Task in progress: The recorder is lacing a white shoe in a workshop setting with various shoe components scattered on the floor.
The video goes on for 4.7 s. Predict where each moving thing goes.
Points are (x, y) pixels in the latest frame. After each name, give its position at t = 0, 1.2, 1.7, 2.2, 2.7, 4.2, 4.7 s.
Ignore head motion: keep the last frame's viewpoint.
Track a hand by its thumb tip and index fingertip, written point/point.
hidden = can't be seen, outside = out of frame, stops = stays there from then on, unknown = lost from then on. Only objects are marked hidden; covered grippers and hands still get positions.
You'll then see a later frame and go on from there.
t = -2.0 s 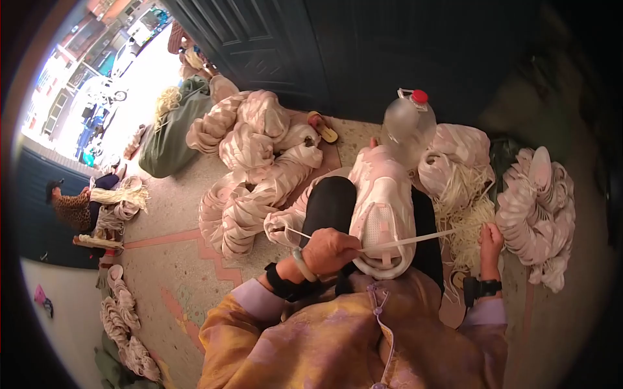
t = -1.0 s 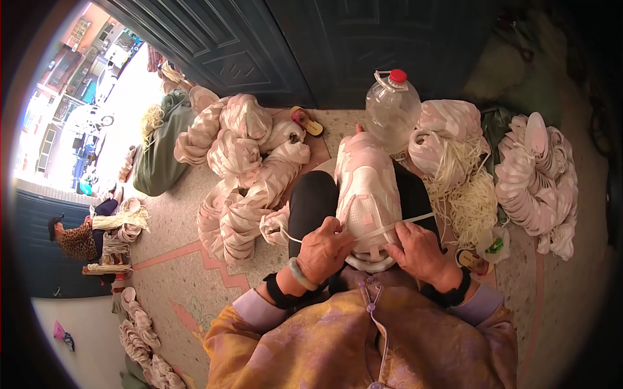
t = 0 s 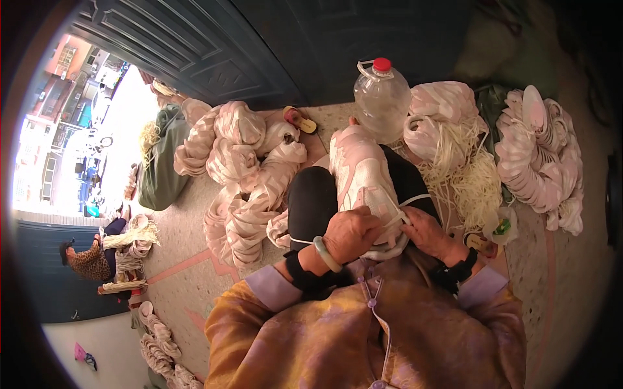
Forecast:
flat white shoelace: (392, 220) (378, 188) (375, 186) (373, 185) (371, 186) (366, 191) (366, 190)
left hand: (376, 230)/(376, 229) (366, 191)/(361, 188) (367, 192)/(360, 189) (367, 191)/(360, 188) (365, 193)/(359, 188) (361, 203)/(357, 188) (362, 200)/(359, 190)
right hand: (402, 227)/(401, 211) (392, 189)/(391, 186) (389, 184)/(389, 183) (384, 184)/(386, 184) (382, 186)/(383, 185) (376, 187)/(376, 186) (375, 190)/(376, 186)

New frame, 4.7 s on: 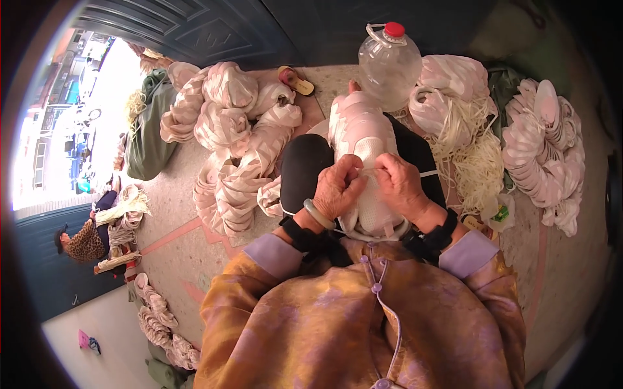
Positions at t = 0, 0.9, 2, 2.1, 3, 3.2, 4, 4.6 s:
flat white shoelace: (368, 170) (367, 170) (368, 168) (368, 168) (360, 169) (364, 169) (349, 169) (349, 169)
left hand: (363, 181)/(359, 169) (364, 182)/(360, 170) (356, 167)/(352, 169) (353, 167)/(349, 169) (324, 187)/(328, 159) (331, 182)/(339, 164) (229, 178)/(230, 174) (196, 186)/(200, 179)
right hand: (378, 171)/(379, 166) (377, 167)/(378, 167) (379, 174)/(380, 171) (380, 175)/(381, 171) (387, 175)/(387, 169) (398, 175)/(392, 162) (427, 178)/(424, 158) (410, 179)/(406, 167)

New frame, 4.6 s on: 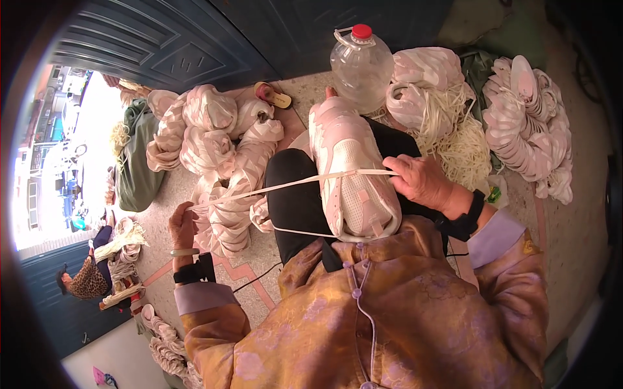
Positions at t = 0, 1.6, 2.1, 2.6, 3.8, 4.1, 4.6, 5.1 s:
flat white shoelace: (336, 175) (323, 190) (346, 180) (350, 172) (354, 173) (353, 172) (338, 179) (339, 176)
left hand: (189, 211)/(192, 203) (86, 219)/(89, 229) (83, 250)/(81, 251) (289, 188)/(289, 198) (346, 186)/(350, 176) (343, 185)/(345, 176) (257, 171)/(263, 174) (284, 182)/(290, 186)

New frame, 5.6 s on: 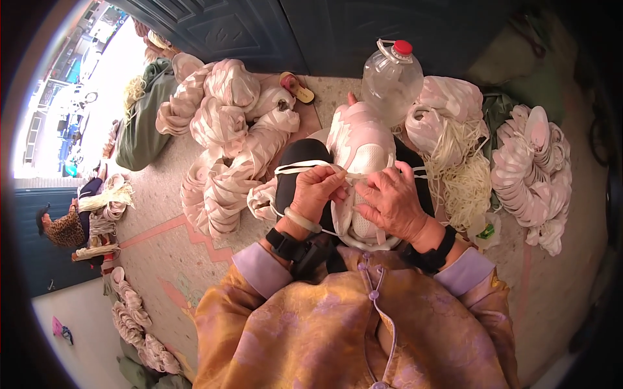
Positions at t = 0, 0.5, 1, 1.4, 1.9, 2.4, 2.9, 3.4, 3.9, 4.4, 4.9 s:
flat white shoelace: (353, 176) (350, 178) (354, 170) (354, 170) (355, 171) (356, 172) (352, 170) (349, 168) (350, 166) stops
left hand: (341, 172)/(344, 177) (342, 179)/(341, 187) (346, 172)/(342, 177) (348, 173)/(342, 176) (351, 175)/(344, 171) (359, 191)/(351, 166) (350, 191)/(346, 182) (345, 196)/(342, 184) (346, 198)/(344, 181) (347, 192)/(343, 179) (343, 196)/(340, 176)
right hand: (361, 210)/(362, 190) (359, 210)/(360, 186) (359, 209)/(364, 178) (356, 210)/(364, 177) (361, 205)/(363, 177) (367, 194)/(363, 175) (365, 194)/(360, 174) (356, 193)/(355, 172) (353, 186)/(359, 174) (351, 176)/(358, 171) (348, 176)/(358, 175)

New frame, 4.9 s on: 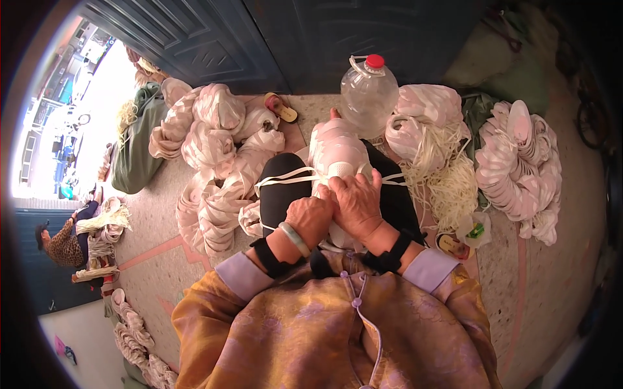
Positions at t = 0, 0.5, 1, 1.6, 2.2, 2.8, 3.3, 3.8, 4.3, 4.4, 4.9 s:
flat white shoelace: (324, 179) (327, 181) (327, 183) (325, 178) (321, 181) (358, 191) (341, 188) (332, 192) (334, 192) (336, 190) (338, 188)
left hand: (324, 208)/(320, 190) (324, 204)/(322, 190) (322, 195)/(328, 193) (323, 194)/(325, 182) (327, 200)/(328, 189) (327, 201)/(327, 186) (317, 187)/(313, 185) (309, 181)/(311, 179) (322, 179)/(324, 180) stops
right hand: (326, 190)/(335, 189) (335, 195)/(336, 187) (333, 195)/(334, 195) (336, 217)/(342, 215) (334, 183)/(333, 196) (460, 262)/(463, 265) (370, 237)/(384, 222) (343, 241)/(355, 225) (348, 242)/(361, 224) (350, 242)/(362, 224) (352, 237)/(366, 220)

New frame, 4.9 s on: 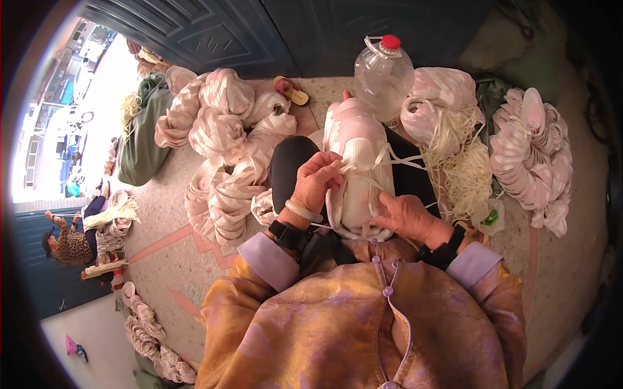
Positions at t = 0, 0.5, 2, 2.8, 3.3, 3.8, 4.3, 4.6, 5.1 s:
flat white shoelace: (358, 172) (364, 164) (367, 172) (364, 175) (370, 181) (373, 184) (373, 190) (369, 182) (376, 185)
left hand: (338, 163)/(342, 161) (348, 169)/(345, 168) (346, 160)/(349, 167) (328, 153)/(337, 152) (351, 158)/(359, 162) (356, 172)/(361, 156) (354, 188)/(356, 163) (354, 189)/(352, 166) (370, 175)/(353, 134)
right hand: (373, 223)/(386, 205) (372, 216)/(385, 199) (386, 197)/(397, 191) (394, 193)/(399, 189) (440, 217)/(441, 217) (433, 235)/(430, 227) (444, 265)/(443, 256) (424, 206)/(424, 199) (370, 199)/(379, 160)

